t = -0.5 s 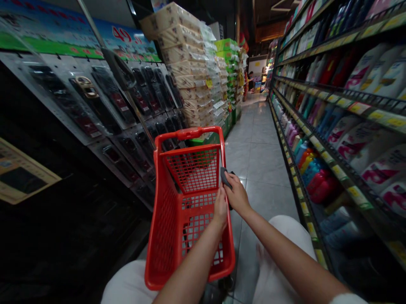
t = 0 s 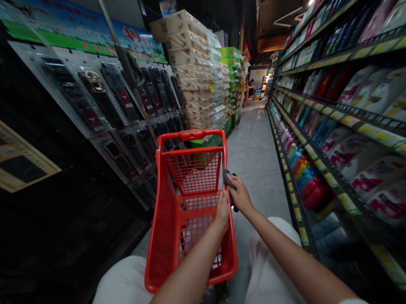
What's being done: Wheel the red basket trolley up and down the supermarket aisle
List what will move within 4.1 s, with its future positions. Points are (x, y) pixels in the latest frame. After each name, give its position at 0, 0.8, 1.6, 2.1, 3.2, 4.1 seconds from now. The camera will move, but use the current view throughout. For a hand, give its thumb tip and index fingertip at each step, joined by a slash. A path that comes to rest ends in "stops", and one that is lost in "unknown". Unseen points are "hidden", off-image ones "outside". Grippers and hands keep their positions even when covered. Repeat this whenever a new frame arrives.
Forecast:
red basket trolley: (192, 205) (185, 199) (185, 187) (189, 185) (195, 178) (197, 180)
dark grey cleaning cloth: (229, 180) (227, 177) (208, 192) (222, 159) (239, 159) (241, 165)
left hand: (226, 187)/(230, 181) (223, 187)/(226, 180) (193, 176)/(209, 182) (210, 181)/(215, 186) (215, 177)/(216, 172) (221, 174)/(220, 172)
right hand: (229, 185)/(224, 173) (226, 177)/(223, 167) (213, 205)/(202, 191) (224, 172)/(215, 158) (239, 171)/(234, 156) (234, 169)/(244, 157)

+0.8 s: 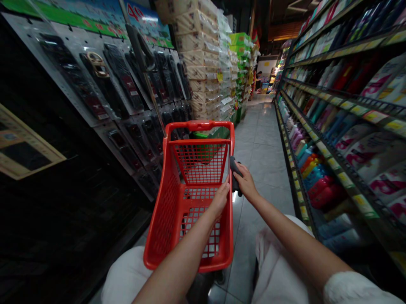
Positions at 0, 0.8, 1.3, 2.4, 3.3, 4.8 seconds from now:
red basket trolley: (192, 193) (192, 181) (196, 178) (202, 172) (204, 174) (206, 169)
dark grey cleaning cloth: (235, 171) (215, 187) (231, 153) (249, 154) (250, 160) (244, 169)
left hand: (232, 182)/(234, 175) (200, 170)/(216, 177) (219, 176)/(223, 181) (223, 171)/(224, 166) (230, 169)/(228, 167) (233, 164)/(232, 163)
right hand: (234, 172)/(232, 161) (220, 200)/(210, 185) (232, 166)/(223, 152) (249, 166)/(244, 150) (243, 164)/(254, 151) (240, 174)/(247, 160)

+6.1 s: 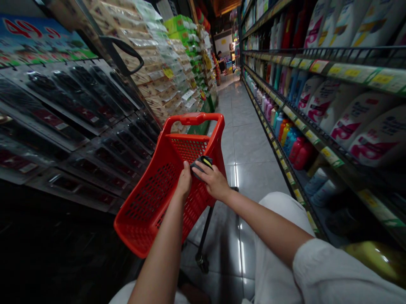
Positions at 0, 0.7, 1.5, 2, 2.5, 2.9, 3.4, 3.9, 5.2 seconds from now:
red basket trolley: (174, 182) (174, 182) (178, 180) (178, 181) (178, 182) (177, 181) (178, 181) (178, 180) (182, 175)
dark grey cleaning cloth: (202, 165) (212, 159) (224, 165) (219, 160) (214, 173) (223, 172) (218, 176) (221, 173) (228, 171)
left hand: (187, 160)/(202, 167) (190, 160)/(207, 169) (206, 164)/(210, 167) (208, 163)/(210, 168) (207, 163)/(208, 171) (207, 163)/(208, 171) (208, 162)/(209, 169) stops
right hand: (209, 180)/(191, 170) (215, 171)/(206, 157) (221, 167)/(226, 152) (217, 169)/(215, 152) (217, 180)/(208, 166) (226, 179)/(216, 168) (221, 182)/(214, 169) (225, 177)/(221, 165) (224, 180)/(228, 165)

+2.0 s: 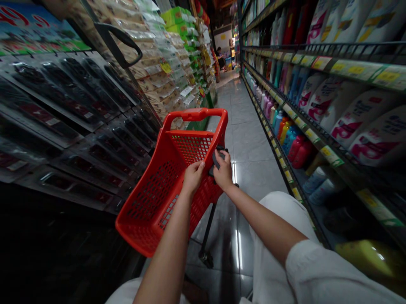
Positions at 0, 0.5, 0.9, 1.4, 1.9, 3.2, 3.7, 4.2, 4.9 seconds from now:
red basket trolley: (176, 180) (175, 181) (174, 180) (175, 180) (176, 180) (180, 174) (182, 169) (184, 168) (188, 168)
dark grey cleaning cloth: (218, 159) (213, 172) (222, 171) (217, 175) (220, 172) (226, 170) (222, 172) (218, 174) (215, 176)
left hand: (207, 162)/(209, 167) (206, 161)/(207, 170) (206, 162)/(207, 170) (207, 161)/(208, 168) (208, 161)/(207, 168) (207, 160)/(208, 167) (205, 158)/(207, 162) (206, 153)/(208, 158) (213, 155)/(214, 155)
right hand: (216, 168)/(214, 151) (216, 179)/(206, 165) (225, 178)/(215, 167) (219, 181)/(213, 168) (223, 176)/(220, 164) (222, 179)/(227, 164) unknown

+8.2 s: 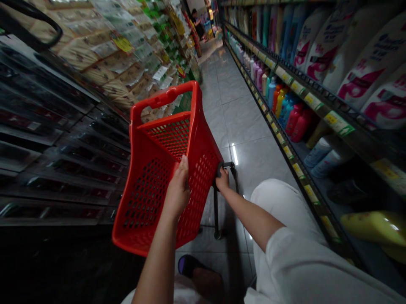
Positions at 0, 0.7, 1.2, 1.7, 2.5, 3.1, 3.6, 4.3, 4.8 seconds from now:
dark grey cleaning cloth: (219, 171) (218, 175) (216, 185) (213, 188) (204, 156) (199, 162) (193, 142) (195, 138) (194, 156)
left hand: (186, 181)/(189, 156) (187, 178)/(190, 156) (185, 180)/(189, 159) (185, 177)/(189, 154) (189, 168)/(187, 150) (190, 166)/(190, 151) (191, 166)/(192, 153) (190, 165)/(192, 156) (166, 161)/(190, 155)
right hand: (217, 179)/(218, 166) (218, 179)/(216, 172) (216, 186)/(216, 175) (211, 183)/(211, 174) (202, 166)/(198, 148) (203, 168)/(193, 151) (201, 157)/(186, 139) (203, 151)/(188, 133) (206, 168)/(186, 157)

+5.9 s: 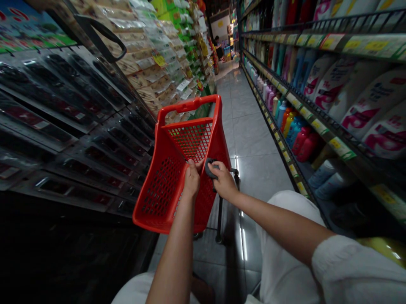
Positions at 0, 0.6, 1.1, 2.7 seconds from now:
red basket trolley: (183, 165) (185, 164) (187, 163) (189, 158)
dark grey cleaning cloth: (211, 169) (214, 163) (224, 175) (217, 170)
left hand: (191, 159)/(210, 160) (206, 161)/(209, 172) (208, 162)/(209, 158) (208, 157)/(209, 148)
right hand: (215, 178)/(204, 165) (212, 173)/(213, 154) (219, 178)/(220, 165) (216, 179)/(214, 161)

